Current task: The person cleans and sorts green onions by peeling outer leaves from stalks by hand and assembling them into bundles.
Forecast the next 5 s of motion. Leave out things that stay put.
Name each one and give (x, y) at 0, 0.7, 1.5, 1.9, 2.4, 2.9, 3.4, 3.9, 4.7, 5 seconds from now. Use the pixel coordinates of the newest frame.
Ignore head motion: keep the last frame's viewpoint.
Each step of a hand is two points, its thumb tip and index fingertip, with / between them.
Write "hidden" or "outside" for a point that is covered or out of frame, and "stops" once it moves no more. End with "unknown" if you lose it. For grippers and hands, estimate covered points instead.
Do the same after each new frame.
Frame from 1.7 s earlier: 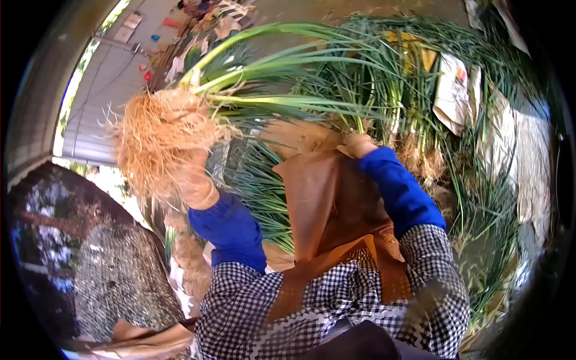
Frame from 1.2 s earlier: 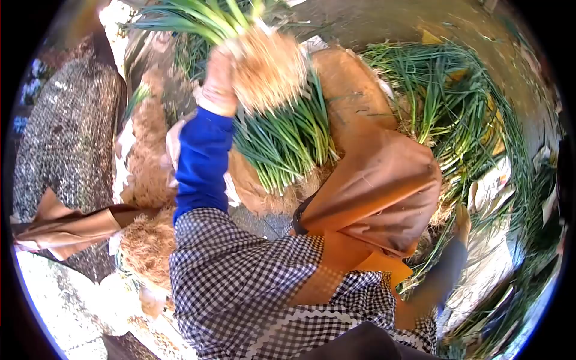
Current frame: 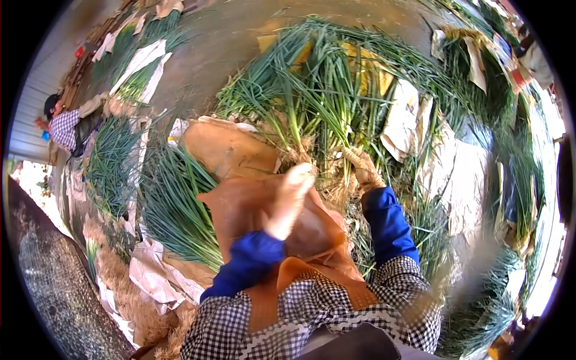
small bundle of green onions: hidden hidden (370, 141) (372, 177) (372, 190) (362, 194) (363, 195) (372, 179) (343, 177) (336, 178)
left hand: (311, 182)/(310, 174) (362, 219)/(365, 218) (350, 208)/(356, 206) (370, 234)/(367, 235) (362, 235)/(360, 235) (359, 227)/(360, 229) (356, 228)/(356, 228) (359, 204)/(358, 208) (358, 213)/(360, 211) (350, 217)/(359, 215)
right hand: (344, 152)/(337, 151) (360, 202)/(356, 207) (361, 169)/(361, 170) (367, 205)/(364, 204) (378, 216)/(381, 221) (371, 245)/(376, 251) (359, 226)/(362, 226) (377, 199)/(373, 202) (364, 207)/(360, 207) (362, 183)/(356, 190)

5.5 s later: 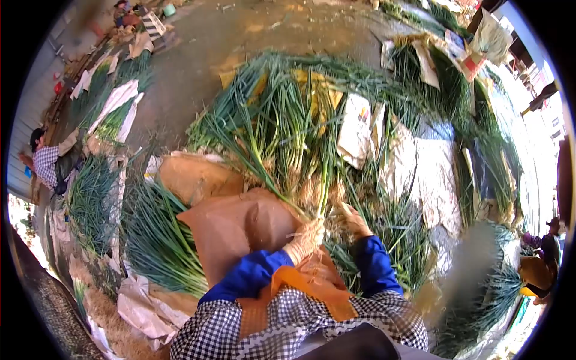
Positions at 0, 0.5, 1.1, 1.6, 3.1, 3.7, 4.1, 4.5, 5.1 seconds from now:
left hand: (316, 220)/(320, 224) (315, 216)/(317, 221) (312, 215)/(316, 212) (327, 226)/(325, 218) (310, 222)/(314, 226) (318, 223)/(318, 222) (318, 223)/(318, 223) (308, 221)/(314, 221) (309, 221)/(315, 222)
right hand: (344, 207)/(337, 207) (313, 205)/(312, 204) (315, 209)/(315, 208) (320, 190)/(334, 192) (326, 208)/(319, 206) (325, 197)/(330, 205) (352, 231)/(350, 235) (318, 198)/(309, 198) (338, 233)/(336, 236)

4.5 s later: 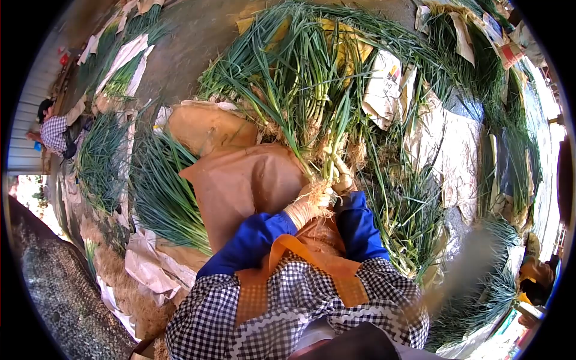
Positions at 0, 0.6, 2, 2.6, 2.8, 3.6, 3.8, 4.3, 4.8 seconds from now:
small bundle of green onions: (317, 148) (318, 148) (324, 149) (328, 147) (326, 153) (218, 74) (257, 104) (271, 124) (289, 141)
clump of unpeeled green onions with muddy roots: hidden hidden (315, 98) (315, 98) (315, 98) (343, 93) (364, 120) (354, 106) (352, 110)
left hand: (324, 181)/(330, 183) (324, 182)/(331, 183) (337, 187)/(339, 182) (341, 193)/(345, 193) (340, 195)/(341, 193) (245, 101)/(247, 96) (279, 123)/(281, 120) (302, 152)/(301, 153) (334, 178)/(335, 175)
right hand: (337, 157)/(327, 156) (355, 199)/(352, 202) (344, 175)/(338, 173) (327, 181)/(336, 182) (374, 203)/(372, 212) (348, 135)/(352, 122) (376, 168)/(383, 157) (355, 143)/(361, 143) (339, 157)/(341, 157)

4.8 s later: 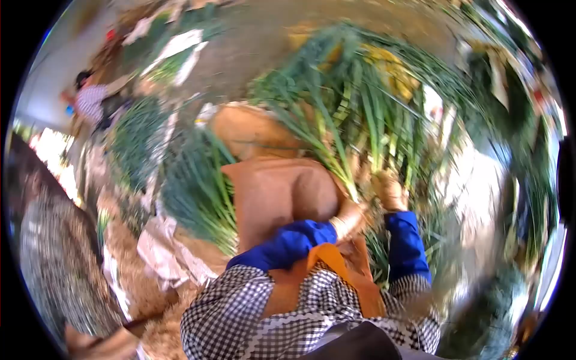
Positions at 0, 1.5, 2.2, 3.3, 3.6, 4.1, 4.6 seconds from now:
small bundle of green onions: (333, 160) (346, 165) (346, 166) (324, 121) (358, 169) (352, 164) (355, 174)
left hand: (368, 202)/(370, 200) (366, 196)/(365, 198) (358, 189)/(361, 198) (344, 148)/(345, 147) (378, 211)/(378, 205) (366, 202)/(369, 202) (367, 213)/(371, 213)
right hand: (375, 183)/(377, 184) (391, 199)/(384, 201) (386, 208)/(387, 203) (391, 162)/(395, 166) (384, 188)/(378, 188) (402, 230)/(400, 239) (381, 185)/(376, 184)

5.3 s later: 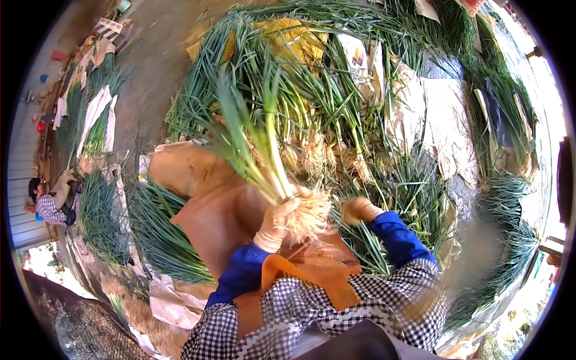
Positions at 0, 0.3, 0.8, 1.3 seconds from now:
small bundle of green onions: (263, 162) (278, 158) (297, 167) (296, 163)
left hand: (301, 201)/(301, 189) (310, 194)/(314, 186) (332, 201)/(335, 199) (323, 198)/(327, 193)
right hand: (347, 190)/(351, 182) (349, 133)/(356, 135) (334, 178)/(339, 184) (349, 176)/(352, 179)

